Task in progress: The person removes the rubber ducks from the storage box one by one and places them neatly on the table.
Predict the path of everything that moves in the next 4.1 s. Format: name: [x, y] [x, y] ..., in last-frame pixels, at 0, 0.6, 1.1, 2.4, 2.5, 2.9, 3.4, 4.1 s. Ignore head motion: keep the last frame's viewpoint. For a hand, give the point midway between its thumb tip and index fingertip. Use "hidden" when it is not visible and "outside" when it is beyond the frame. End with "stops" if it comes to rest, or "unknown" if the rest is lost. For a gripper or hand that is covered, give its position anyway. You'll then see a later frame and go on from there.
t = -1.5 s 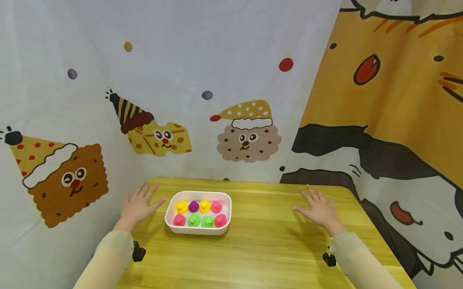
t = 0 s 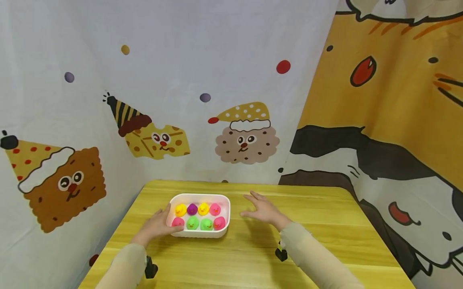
right hand: [243, 205] [231, 207] [223, 208] [219, 218] [218, 219] [218, 221] [218, 223] [219, 226]

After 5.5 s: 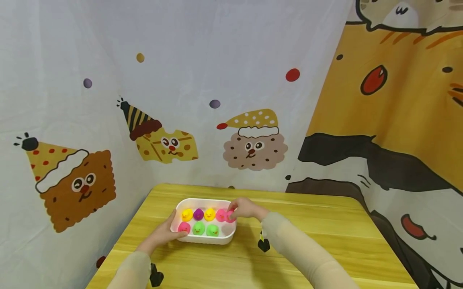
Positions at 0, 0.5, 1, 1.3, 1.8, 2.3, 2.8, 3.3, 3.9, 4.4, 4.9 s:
pink rubber duck: [230, 217] [234, 212] [239, 210] [242, 209] [247, 209] [251, 211] [254, 211] [255, 216] stops
right hand: [229, 218] [234, 213] [238, 211] [242, 210] [248, 211] [252, 212] [255, 213] [255, 217] [254, 219] [253, 217] [254, 208]

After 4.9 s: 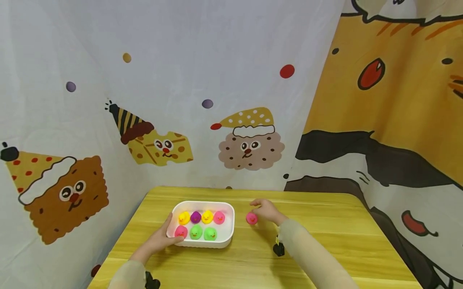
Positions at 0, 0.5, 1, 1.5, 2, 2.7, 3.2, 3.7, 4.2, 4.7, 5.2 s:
right hand: [252, 209] [242, 206] [229, 209] [223, 211] [219, 214] [217, 218] [218, 219] [219, 220] [219, 220] [217, 219] [217, 215]

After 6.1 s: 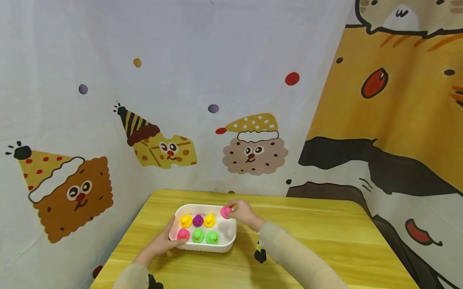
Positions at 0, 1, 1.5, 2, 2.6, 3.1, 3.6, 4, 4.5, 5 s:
pink rubber duck: [227, 213] [240, 209] [247, 208] [254, 209] [264, 211] [269, 214] [270, 218] [269, 221] stops
right hand: [227, 213] [239, 209] [246, 209] [253, 209] [263, 211] [269, 214] [270, 219] [269, 221] stops

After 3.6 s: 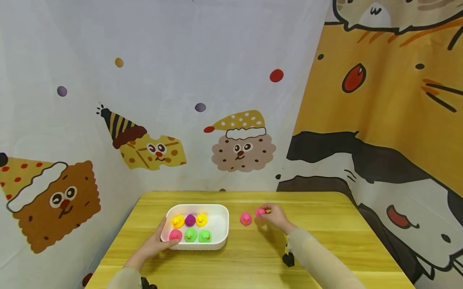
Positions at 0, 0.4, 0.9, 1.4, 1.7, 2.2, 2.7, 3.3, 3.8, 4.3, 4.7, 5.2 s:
right hand: [261, 214] [260, 216] [261, 218] [261, 220] [261, 220] [263, 214] [255, 206] [230, 214] [217, 220] [209, 228] [206, 232] [204, 236]

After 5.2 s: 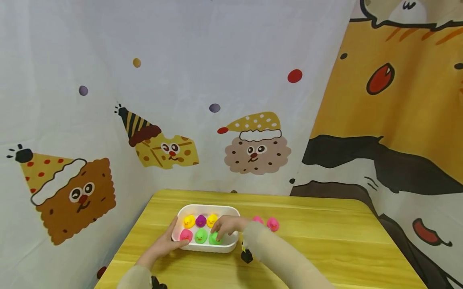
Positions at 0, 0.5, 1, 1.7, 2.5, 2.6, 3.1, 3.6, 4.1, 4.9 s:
green rubber duck: [215, 238] [215, 238] [214, 238] [217, 230] [231, 218] [233, 217] [243, 215] [257, 213] [268, 213] [284, 215]
right hand: [214, 238] [216, 240] [217, 241] [218, 231] [231, 220] [233, 219] [245, 216] [258, 214] [270, 215] [286, 217]

